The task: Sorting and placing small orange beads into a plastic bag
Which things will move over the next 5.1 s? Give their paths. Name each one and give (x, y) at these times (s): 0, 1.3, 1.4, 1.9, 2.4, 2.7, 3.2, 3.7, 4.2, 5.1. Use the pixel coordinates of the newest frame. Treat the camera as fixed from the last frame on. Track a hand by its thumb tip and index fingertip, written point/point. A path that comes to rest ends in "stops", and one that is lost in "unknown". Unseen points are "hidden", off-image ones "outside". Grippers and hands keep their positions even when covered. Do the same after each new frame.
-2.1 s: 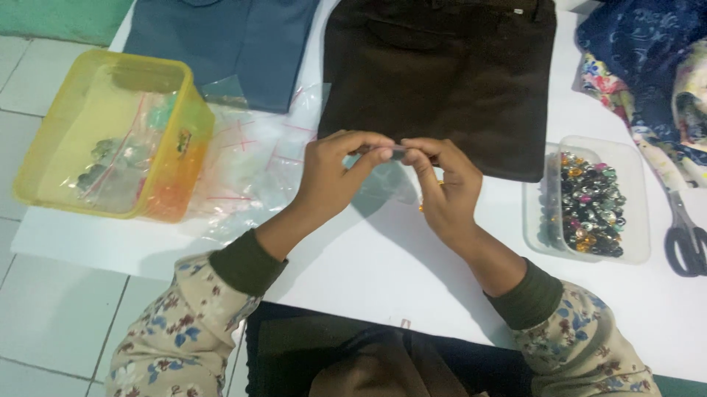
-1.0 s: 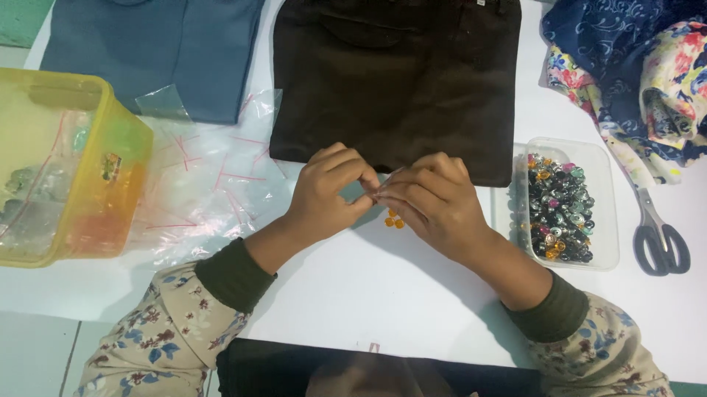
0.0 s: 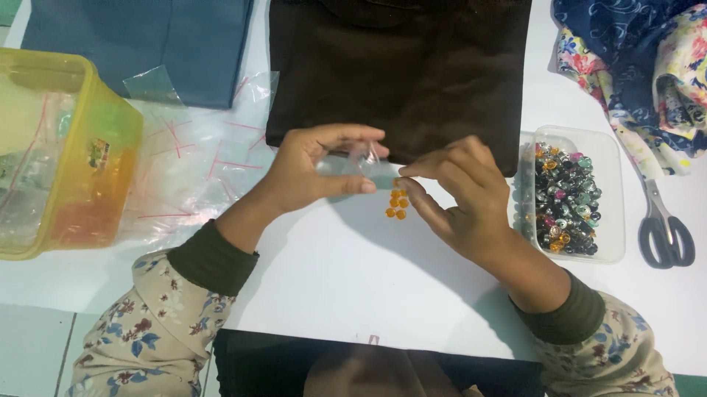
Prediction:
small clear zip bag: (356, 161) (370, 186) (369, 175) (360, 155) (372, 168) (376, 186) (369, 163) stops
orange bead: (391, 213) (394, 183) hidden hidden hidden hidden hidden hidden hidden hidden
orange bead: (401, 214) (401, 214) (401, 214) (399, 216) (404, 176) (395, 178) hidden hidden hidden hidden
orange bead: (394, 203) (394, 203) (394, 203) (394, 203) (394, 203) (394, 203) (394, 203) (391, 203) (411, 175) hidden
left hand: (377, 193)/(381, 134) (397, 217)/(399, 160) (391, 206)/(392, 148) (378, 181)/(374, 125) (390, 198)/(388, 138) (400, 217)/(400, 158) (388, 192)/(384, 133) (384, 187)/(382, 130) (385, 190)/(383, 133) (385, 192)/(384, 137)
right hand: (405, 178)/(401, 174) (398, 184)/(394, 172) (404, 176)/(401, 164) (406, 222)/(400, 211) (408, 178)/(405, 173) (403, 178)/(396, 175) (422, 161)/(412, 156) (399, 209)/(394, 201) (411, 175)/(405, 169) (398, 194)/(399, 191)

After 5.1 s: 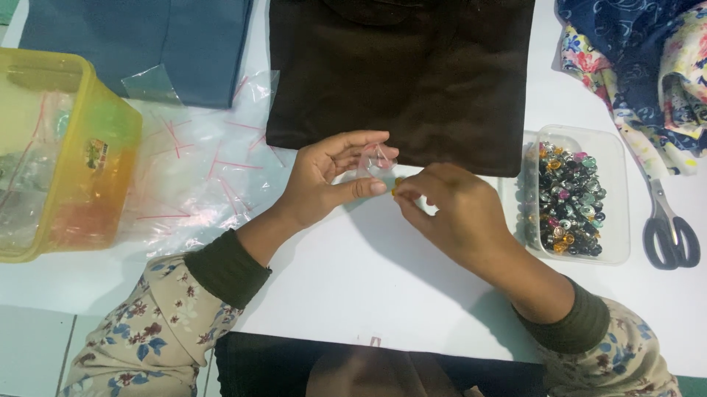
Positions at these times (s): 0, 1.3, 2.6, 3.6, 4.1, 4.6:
small clear zip bag: (373, 162) (383, 183) (385, 182) (376, 164) (385, 182) (375, 160)
left hand: (389, 191)/(387, 135) (400, 212)/(403, 151) (402, 207)/(404, 150) (390, 188)/(389, 137) (401, 209)/(403, 153) (387, 182)/(391, 135)
right hand: (401, 193)/(402, 190) (402, 180)/(403, 168) (402, 177)/(396, 173) (396, 181)/(398, 176) (396, 182)/(397, 165) (413, 191)/(410, 185)

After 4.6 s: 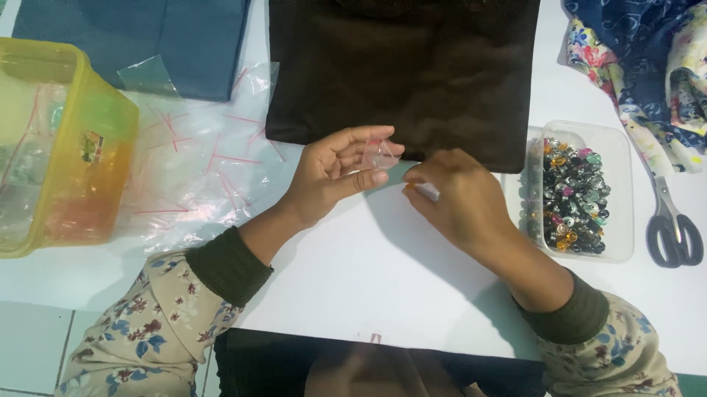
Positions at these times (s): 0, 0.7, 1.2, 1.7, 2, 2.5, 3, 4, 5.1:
small clear zip bag: (377, 156) (379, 161) (389, 169) (379, 156) (378, 154) (384, 175) (386, 172) (388, 186) (161, 172)
orange bead: (410, 185) (418, 161) hidden hidden hidden hidden hidden hidden hidden
orange bead: hidden (412, 180) (412, 180) (409, 181) (414, 159) (390, 177) hidden hidden hidden
left hand: (389, 177)/(392, 130) (390, 183)/(394, 131) (398, 196)/(404, 142) (385, 175)/(392, 129) (385, 174)/(392, 128) (395, 195)/(406, 152) (390, 181)/(407, 153) (394, 167)/(396, 169) (81, 155)/(91, 149)
right hand: (414, 187)/(412, 181) (416, 160)/(420, 161) (420, 150)/(420, 151) (412, 182)/(411, 178) (408, 163)/(414, 156) (397, 175)/(391, 165) (395, 178)/(395, 172) (401, 173)/(401, 161) (186, 189)/(190, 163)

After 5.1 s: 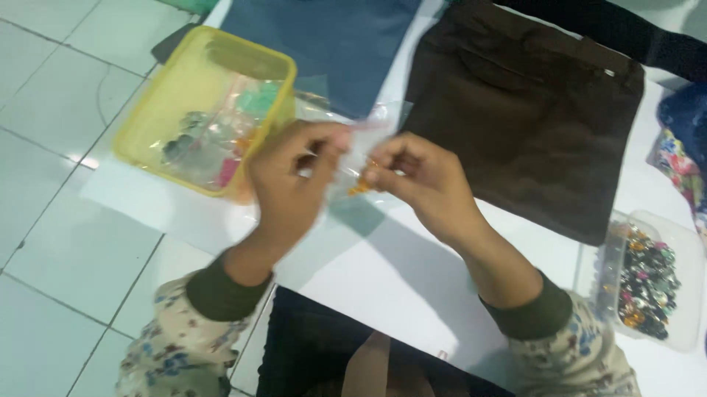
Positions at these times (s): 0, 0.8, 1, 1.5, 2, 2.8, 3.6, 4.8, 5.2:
small clear zip bag: (359, 160) (228, 125) (251, 126) (251, 126) hidden hidden hidden hidden hidden
orange bead: hidden hidden hidden hidden hidden hidden (665, 277) (580, 240) (508, 220)
orange bead: hidden hidden hidden hidden hidden hidden (673, 274) (611, 249) (518, 235)
left hand: (341, 135)/(345, 132) (198, 147)/(208, 124) (203, 130)/(186, 90) (455, 200)/(467, 182) (620, 267)/(626, 270) (637, 291)/(630, 289) (666, 281)/(675, 270) (583, 242)/(596, 237) (512, 217)/(519, 218)
right hand: (365, 177)/(370, 159) (268, 116)/(260, 122) (248, 99)/(244, 95) (476, 206)/(475, 193) (676, 269)/(675, 257) (645, 302)/(650, 308) (689, 280)/(694, 269) (617, 251)/(632, 246) (526, 238)/(534, 231)

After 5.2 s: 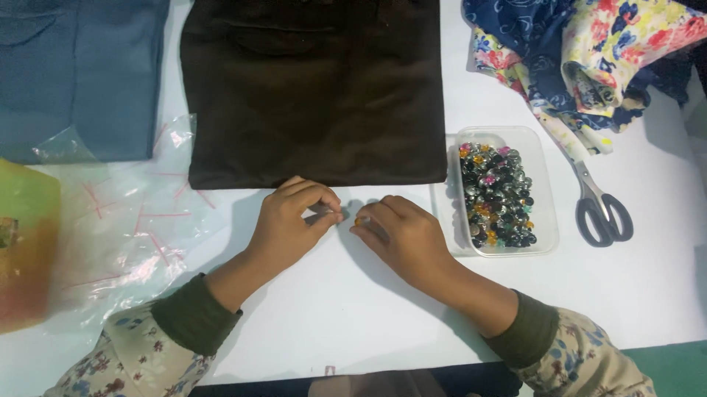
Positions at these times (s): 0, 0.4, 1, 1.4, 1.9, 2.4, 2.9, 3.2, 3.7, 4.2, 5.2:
orange bead: (338, 213) (325, 204) (329, 205) stops
orange bead: (359, 222) (341, 205) stops
orange bead: hidden hidden hidden hidden hidden hidden hidden hidden hidden (486, 211) (337, 217)
orange bead: hidden hidden hidden hidden hidden hidden hidden hidden hidden (516, 189) (345, 217)
left hand: (336, 211)/(336, 212) (325, 213)/(325, 202) (354, 220)/(366, 210) (469, 236)/(484, 234) (484, 214)/(487, 210) (483, 215)/(487, 217) (487, 232)/(496, 220) (489, 242)/(491, 233) (487, 231)/(487, 232) (498, 218)/(509, 211) (333, 219)/(327, 217)
right hand: (361, 224)/(362, 216) (342, 208)/(345, 201) (383, 208)/(387, 204) (502, 226)/(501, 215) (502, 226)/(499, 214) (511, 223)/(505, 216) (507, 231)/(504, 223) (510, 231)/(518, 227) (509, 226)/(523, 224) (525, 192)/(526, 189) (347, 224)/(346, 214)

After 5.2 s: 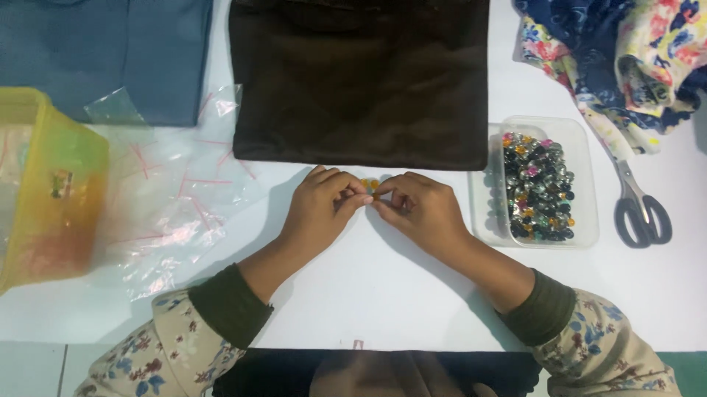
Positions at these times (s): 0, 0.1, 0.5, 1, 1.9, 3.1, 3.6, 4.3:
orange bead: hidden hidden hidden hidden hidden hidden (525, 194) (360, 221)
orange bead: hidden hidden hidden hidden hidden (557, 186) (558, 173) (401, 215)
left hand: (368, 197)/(362, 195) (366, 197)/(361, 195) (376, 196)/(369, 193) (509, 237)/(511, 238) (518, 215)/(518, 219) (542, 224)/(536, 226) (520, 201)/(544, 183) (359, 222)/(358, 215)
right hand: (380, 204)/(380, 193) (379, 201)/(378, 193) (385, 199)/(388, 192) (544, 192)/(540, 181) (550, 209)/(542, 206) (565, 189)/(568, 184) (551, 176)/(568, 175) (402, 215)/(411, 223)

